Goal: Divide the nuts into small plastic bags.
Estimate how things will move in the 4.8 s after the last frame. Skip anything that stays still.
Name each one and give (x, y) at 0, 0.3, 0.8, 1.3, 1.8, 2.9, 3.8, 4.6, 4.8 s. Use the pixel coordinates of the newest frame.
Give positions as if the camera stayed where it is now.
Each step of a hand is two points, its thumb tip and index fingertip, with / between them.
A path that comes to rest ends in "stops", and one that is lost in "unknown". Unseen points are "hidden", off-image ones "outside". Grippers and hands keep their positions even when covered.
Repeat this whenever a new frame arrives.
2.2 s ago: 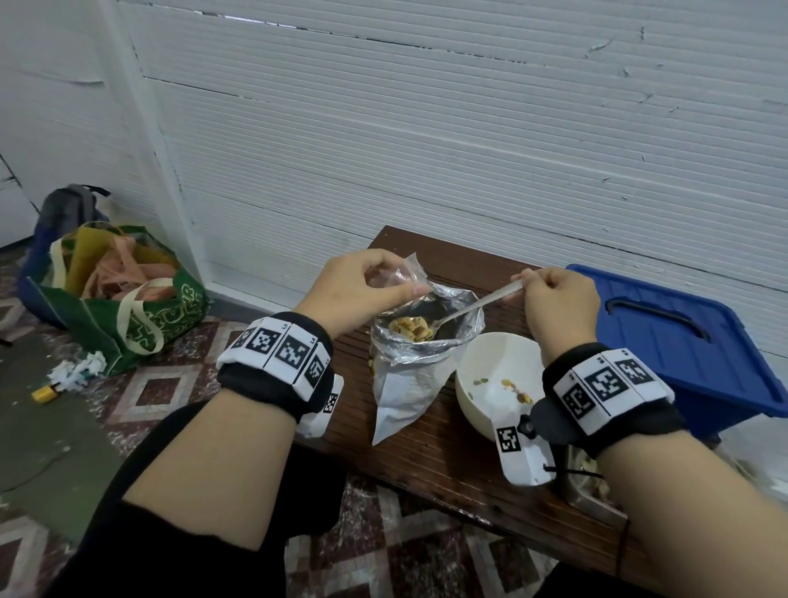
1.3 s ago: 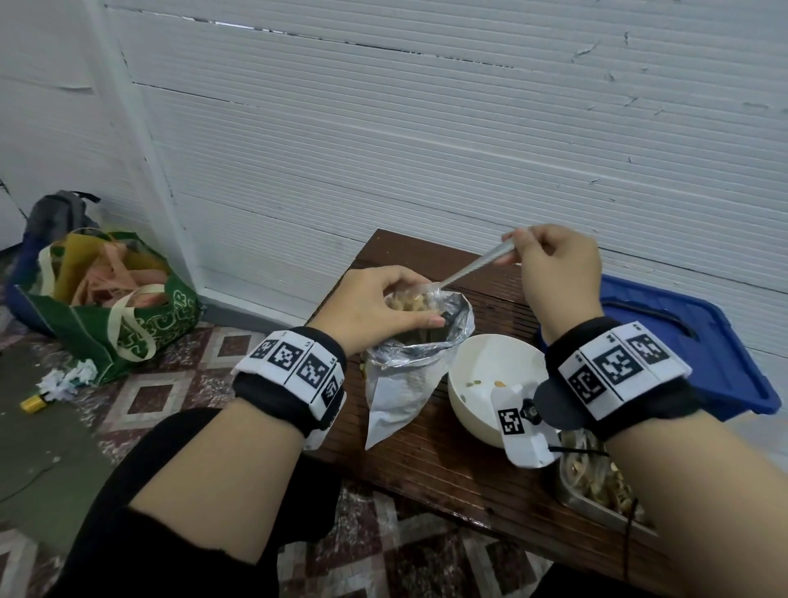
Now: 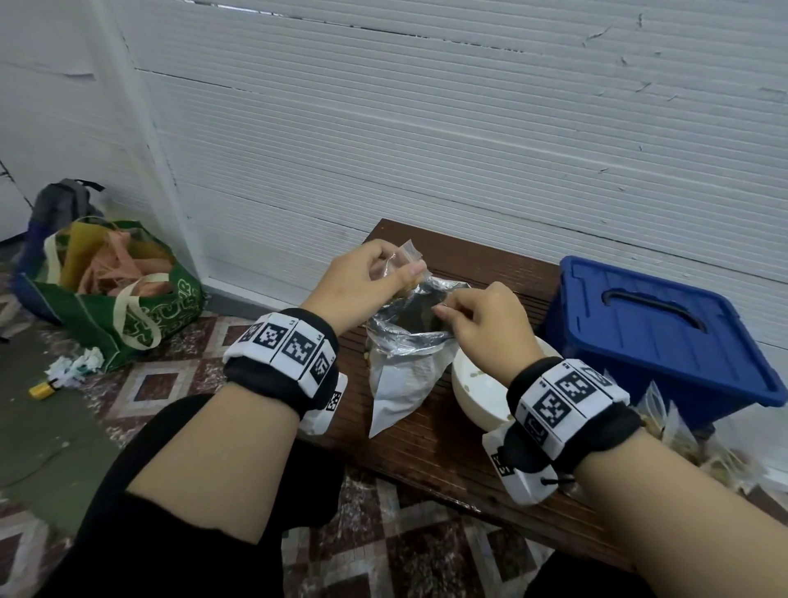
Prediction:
metal spoon: (438, 316) (450, 309) (469, 298) (492, 279) (478, 272) (536, 248) (520, 375) (510, 409) (510, 409)
small clear plastic bag: (401, 265) (401, 266) (398, 262) (402, 292) (416, 294) (403, 262) (531, 317) (550, 369) (565, 373)
left hand: (431, 267)/(415, 272) (429, 271)/(414, 274) (422, 275)/(411, 268) (421, 314)/(408, 284) (433, 318)/(419, 282) (425, 244)/(418, 237) (555, 308)/(547, 288) (566, 362)/(563, 343) (582, 364)/(575, 345)
right hand: (434, 310)/(441, 331) (456, 289)/(449, 306) (538, 254)/(514, 275) (571, 240)/(541, 255) (549, 232)/(523, 253) (639, 221)/(617, 223) (573, 371)/(577, 370) (549, 429)/(562, 416) (595, 413)/(597, 402)

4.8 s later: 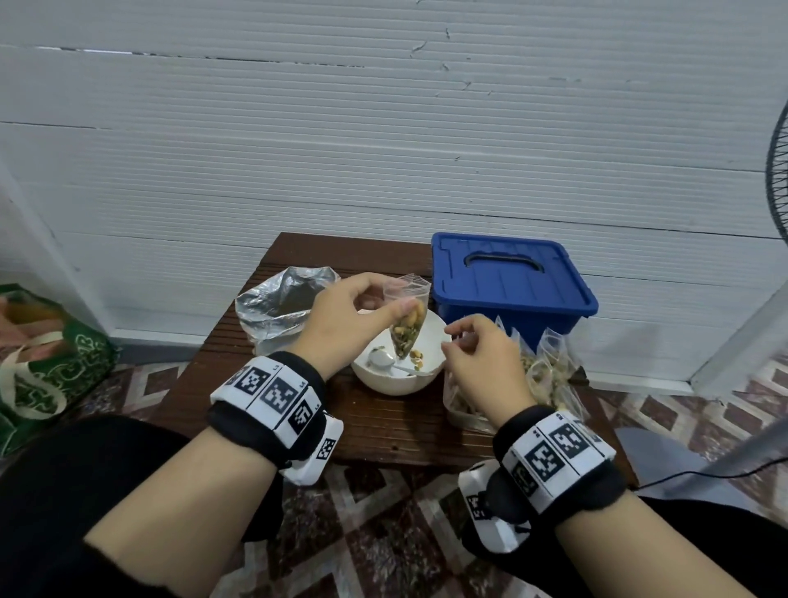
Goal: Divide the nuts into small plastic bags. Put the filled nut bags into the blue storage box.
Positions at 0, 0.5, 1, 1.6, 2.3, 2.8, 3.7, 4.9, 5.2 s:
small clear plastic bag: (406, 316) (487, 315) (518, 332) (517, 342) stops
left hand: (414, 304)/(409, 291) (479, 303)/(476, 297) (503, 314)/(503, 308) (518, 335)/(507, 321) (505, 323)/(491, 299) (489, 329)/(477, 303) (263, 269)/(263, 269) (275, 282)/(263, 260) (254, 265)/(261, 280)
right hand: (445, 345)/(444, 335) (604, 293)/(600, 288) (619, 315)/(624, 307) (602, 320)/(610, 308) (596, 305)/(600, 294) (584, 296)/(587, 285) (362, 285)/(359, 279) (330, 292)/(325, 264) (317, 277)/(330, 259)

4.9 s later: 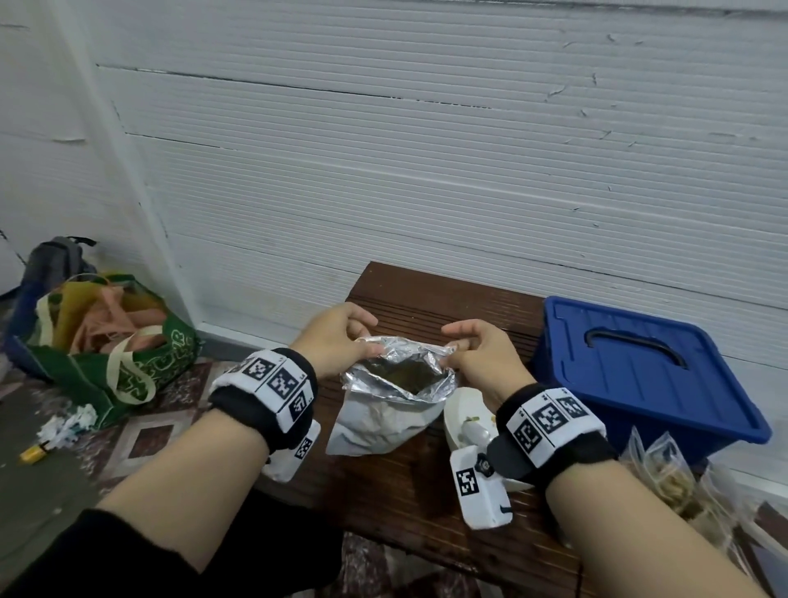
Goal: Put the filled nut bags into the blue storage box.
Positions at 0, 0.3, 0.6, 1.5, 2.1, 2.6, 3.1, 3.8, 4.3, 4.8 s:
silver foil nut pouch: (390, 398) (392, 392) (392, 390) (393, 392) (389, 390) (389, 396) (393, 391) (393, 386) (393, 383) (397, 380)
left hand: (389, 352)/(379, 326) (371, 331)/(372, 344) (376, 348)/(375, 329) (366, 355)/(352, 331) (364, 328)/(347, 321) (361, 332)/(353, 307) (352, 360)/(338, 319) (339, 338)/(331, 317) (340, 330)/(328, 305) (343, 333)/(336, 305)
right hand: (443, 370)/(442, 338) (434, 353)/(446, 331) (419, 353)/(431, 319) (455, 347)/(464, 324) (452, 347)/(464, 330) (456, 349)/(463, 331) (449, 370)/(460, 325) (471, 356)/(473, 318) (463, 346)/(470, 307) (465, 341)/(471, 316)

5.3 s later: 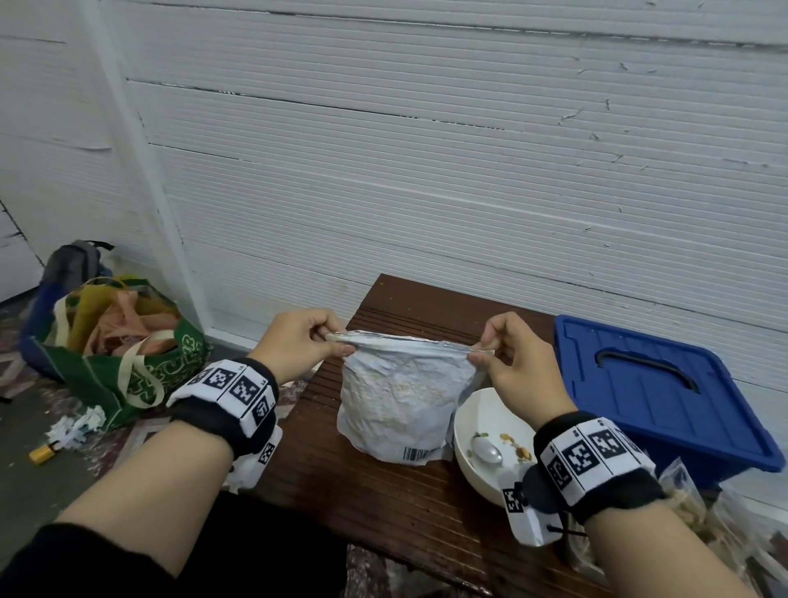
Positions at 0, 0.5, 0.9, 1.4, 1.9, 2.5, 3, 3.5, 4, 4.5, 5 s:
left hand: (351, 357)/(343, 345) (366, 358)/(355, 357) (358, 351)/(357, 350) (366, 346)/(360, 341) (381, 352)/(379, 343) (394, 350)/(390, 345) (361, 345)/(348, 344) (370, 344)/(366, 341) (355, 349)/(349, 341) (359, 339)/(355, 332) (408, 345)/(398, 341)
right hand: (472, 357)/(483, 349) (468, 361)/(472, 343) (469, 361)/(465, 352) (462, 358)/(461, 363) (436, 354)/(442, 358) (415, 344)/(419, 348) (396, 342)/(407, 344) (373, 340)/(387, 346) (439, 362)/(447, 355) (456, 357)/(460, 357) (448, 354)/(450, 352)

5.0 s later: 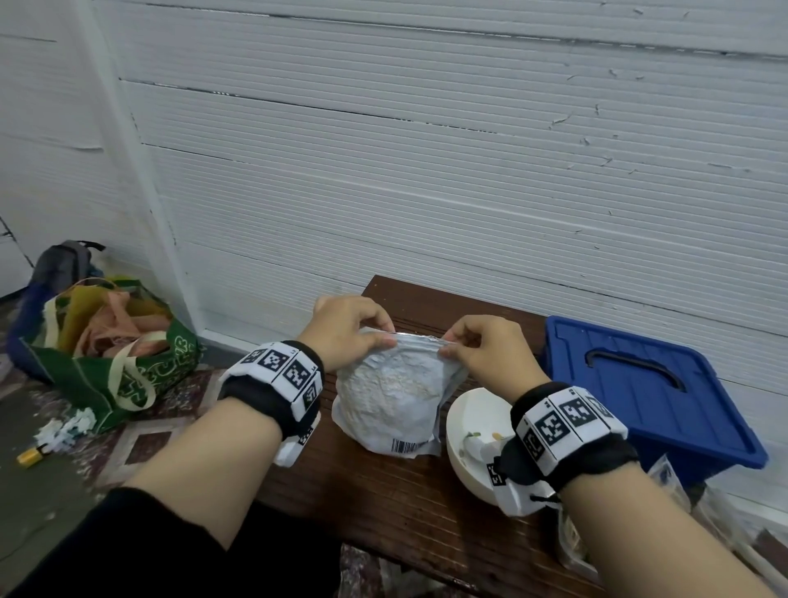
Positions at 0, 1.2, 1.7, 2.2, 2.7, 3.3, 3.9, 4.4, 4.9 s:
metal spoon: (495, 462) (495, 462) (495, 462) (508, 475) (473, 493) (370, 431) stops
silver foil nut pouch: (394, 395) (397, 392) (397, 395) (397, 392) (395, 355) (398, 338) (402, 345) (379, 326) (379, 326)
white bowl: (501, 446) (501, 446) (501, 446) (505, 452) (460, 468) (350, 418) (346, 411) stops
clear tray of filled nut bags: (665, 536) (665, 536) (665, 536) (665, 536) (665, 536) (665, 536) (665, 536) (665, 536) (646, 545)
left hand: (401, 345)/(391, 341) (397, 339)/(400, 328) (395, 364)/(401, 344) (384, 350)/(393, 337) (382, 301)/(386, 305) (390, 287)/(389, 288) (394, 295)/(405, 273) (555, 382)/(555, 362) (572, 442)/(554, 467)
right hand: (441, 354)/(442, 352) (496, 451)/(499, 439) (498, 516)/(507, 519) (501, 492)/(520, 488) (479, 516)/(482, 497) (389, 451)/(384, 435) (424, 438)/(428, 426) (699, 424)/(684, 426) (709, 495)/(698, 527)

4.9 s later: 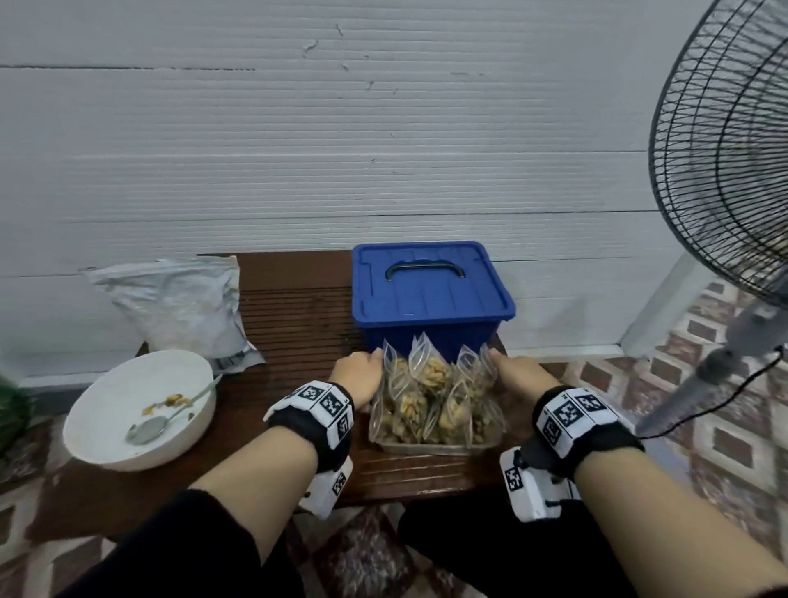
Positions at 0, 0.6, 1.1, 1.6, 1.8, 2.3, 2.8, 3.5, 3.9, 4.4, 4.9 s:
small clear plastic bag: (430, 366) (430, 366) (430, 366) (430, 366) (430, 366) (430, 366) (430, 366) (430, 366) (430, 366) (430, 366) (433, 395)
blue box lid with black handle: (428, 282) (428, 282) (426, 285) (425, 271) (421, 229) (406, 206) (393, 247) stops
left hand: (376, 349)/(374, 376) (358, 346)/(360, 377) (361, 300)/(349, 298) (351, 278)/(341, 277) (350, 234)/(329, 225) (323, 171)/(348, 210) (325, 215)/(339, 261) (334, 218)/(342, 258) (352, 229)/(352, 254) (401, 319)/(398, 334) (414, 366)/(401, 381)
right hand: (483, 350)/(489, 378) (502, 327)/(501, 355) (499, 297)/(504, 289) (504, 285)/(502, 276) (497, 248)/(498, 231) (467, 214)/(467, 200) (443, 247)/(438, 239) (442, 211)/(449, 230) (450, 223)/(458, 243) (438, 338)/(442, 344) (422, 372)/(419, 371)

